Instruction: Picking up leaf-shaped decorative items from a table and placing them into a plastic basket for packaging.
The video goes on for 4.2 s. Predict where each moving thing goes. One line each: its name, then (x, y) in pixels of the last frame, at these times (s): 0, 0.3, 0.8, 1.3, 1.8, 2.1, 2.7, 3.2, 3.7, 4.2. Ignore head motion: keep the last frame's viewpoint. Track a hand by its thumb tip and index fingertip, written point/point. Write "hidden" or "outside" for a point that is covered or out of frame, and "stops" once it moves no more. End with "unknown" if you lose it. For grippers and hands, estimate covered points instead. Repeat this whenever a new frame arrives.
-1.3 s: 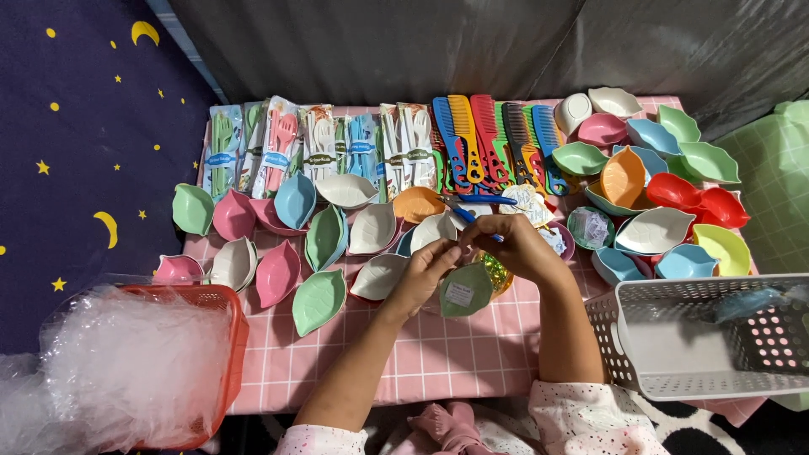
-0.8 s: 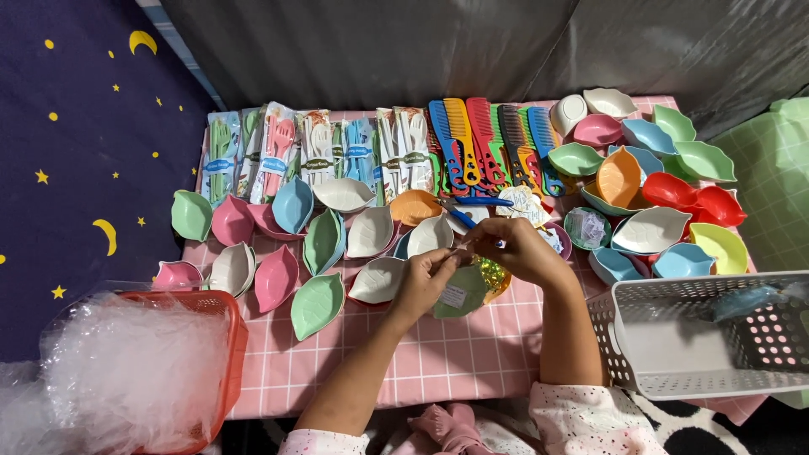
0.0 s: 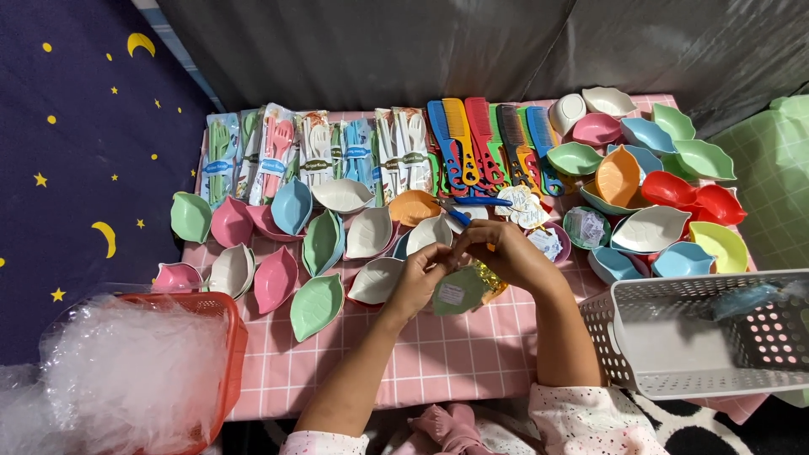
green leaf-shaped dish in clear plastic bag: (458, 289) (457, 290) (455, 303) (464, 293) (461, 284) (453, 284) (451, 289) (441, 294) (441, 289) (443, 284)
left hand: (457, 259)/(460, 256) (457, 255)/(461, 252) (456, 263)/(459, 262) (461, 268)/(454, 257) (445, 261)/(444, 258) (435, 251)/(434, 258) (432, 255)/(435, 251) (438, 265)/(437, 259) (428, 252)/(428, 257) (428, 247)/(431, 257)
right hand: (463, 248)/(452, 258) (470, 253)/(462, 249) (464, 263)/(454, 254) (466, 258)/(461, 257) (455, 255)/(449, 231) (446, 254)/(444, 251) (434, 252)/(433, 247) (442, 249)/(437, 250) (441, 256)/(437, 236) (434, 258)/(431, 254)

